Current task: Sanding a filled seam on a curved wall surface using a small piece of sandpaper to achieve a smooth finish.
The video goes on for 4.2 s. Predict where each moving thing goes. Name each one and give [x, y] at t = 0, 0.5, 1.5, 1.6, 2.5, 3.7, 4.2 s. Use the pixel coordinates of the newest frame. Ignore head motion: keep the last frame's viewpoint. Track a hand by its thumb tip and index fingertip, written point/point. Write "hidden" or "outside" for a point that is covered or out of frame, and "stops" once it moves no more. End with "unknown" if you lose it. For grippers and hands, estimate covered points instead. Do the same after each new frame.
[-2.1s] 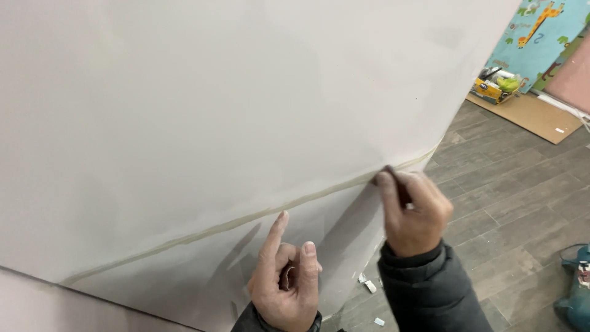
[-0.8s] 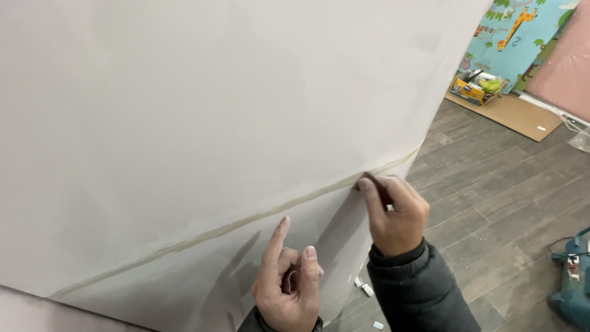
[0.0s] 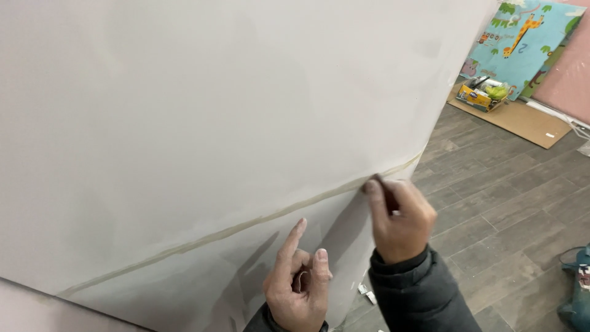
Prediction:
small folded brown sandpaper: [386, 193] [402, 189] [394, 187] [368, 199] [371, 194] [335, 204] [349, 204]
curled wad of brown sandpaper: [301, 280] [301, 282] [292, 280] [296, 279] [298, 278] [299, 290] [244, 299]
left hand: [317, 251]/[300, 223] [318, 251]/[302, 223] [310, 251]/[295, 223] [312, 250]/[300, 224] [314, 249]/[306, 227] [318, 260]/[307, 236] [255, 272]/[242, 247]
right hand: [375, 180]/[379, 191] [380, 179]/[380, 181] [377, 177]/[376, 186] [358, 186]/[360, 191] [362, 180]/[363, 177] [325, 194]/[328, 197] [324, 197]/[330, 200]

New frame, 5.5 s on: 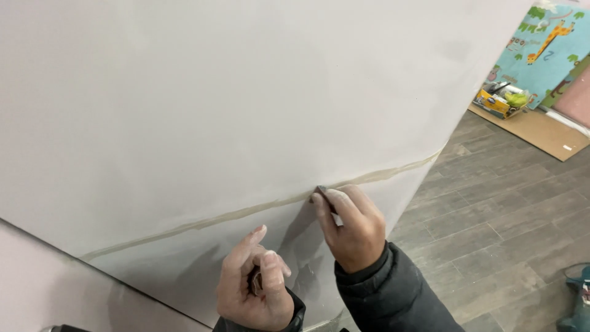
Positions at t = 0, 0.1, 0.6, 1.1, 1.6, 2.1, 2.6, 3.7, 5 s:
small folded brown sandpaper: [327, 201] [344, 196] [454, 179] [459, 146] [439, 153] [472, 136] [478, 129] [440, 73] [431, 77]
curled wad of brown sandpaper: [255, 281] [256, 280] [331, 247] [381, 224] [415, 214] [467, 158] [458, 142] [434, 87] [434, 81]
left hand: [262, 255]/[261, 234] [267, 251]/[266, 230] [367, 260]/[353, 230] [388, 200]/[336, 202] [410, 185]/[374, 187] [482, 141]/[466, 128] [479, 130]/[471, 125] [441, 75]/[437, 66] [440, 66]/[437, 65]
right hand: [323, 194]/[327, 191] [336, 188]/[339, 188] [438, 165]/[438, 172] [451, 139]/[447, 147] [432, 148]/[426, 152] [473, 146]/[462, 141] [482, 135]/[476, 125] [442, 77]/[434, 76] [426, 82]/[427, 80]

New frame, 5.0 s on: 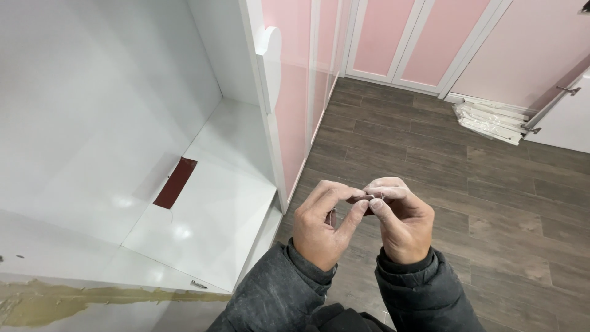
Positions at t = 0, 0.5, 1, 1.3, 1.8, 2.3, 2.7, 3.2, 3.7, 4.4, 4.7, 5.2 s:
small folded brown sandpaper: [364, 202] [353, 176] [316, 179] [275, 200] [141, 313] outside outside outside outside outside outside outside
curled wad of brown sandpaper: [331, 219] [307, 212] [284, 206] [239, 235] outside outside outside outside outside outside outside outside
left hand: [365, 200]/[365, 195] [349, 171]/[347, 171] [313, 180]/[309, 180] [259, 204]/[259, 205] outside/[110, 328] outside outside outside outside outside outside outside
right hand: [373, 198]/[377, 196] [362, 167]/[360, 166] [327, 171]/[327, 174] [286, 191]/[287, 190] [171, 286]/[164, 290] outside/[95, 330] outside outside outside outside outside outside

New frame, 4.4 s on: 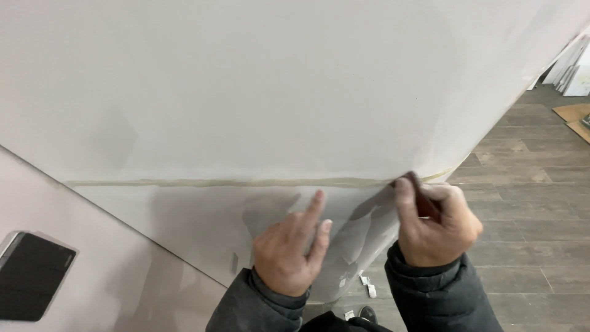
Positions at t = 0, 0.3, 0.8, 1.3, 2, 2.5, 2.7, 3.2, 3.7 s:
small folded brown sandpaper: [420, 196] [423, 196] [408, 199] [379, 196] [373, 198] [375, 196] [367, 197] [405, 193] [401, 199]
left hand: [329, 224]/[321, 199] [350, 217]/[368, 192] [350, 216]/[361, 188] [328, 210]/[314, 184] [337, 214]/[319, 186] [331, 213]/[317, 185] [316, 211]/[305, 186] [314, 209]/[301, 183] [317, 211]/[305, 188]
right hand: [384, 186]/[400, 198] [404, 183]/[420, 199] [395, 189]/[413, 189] [369, 187]/[384, 184] [366, 188]/[379, 191] [364, 184]/[377, 195] [356, 188]/[370, 192] [387, 182]/[400, 189] [376, 187]/[396, 202]

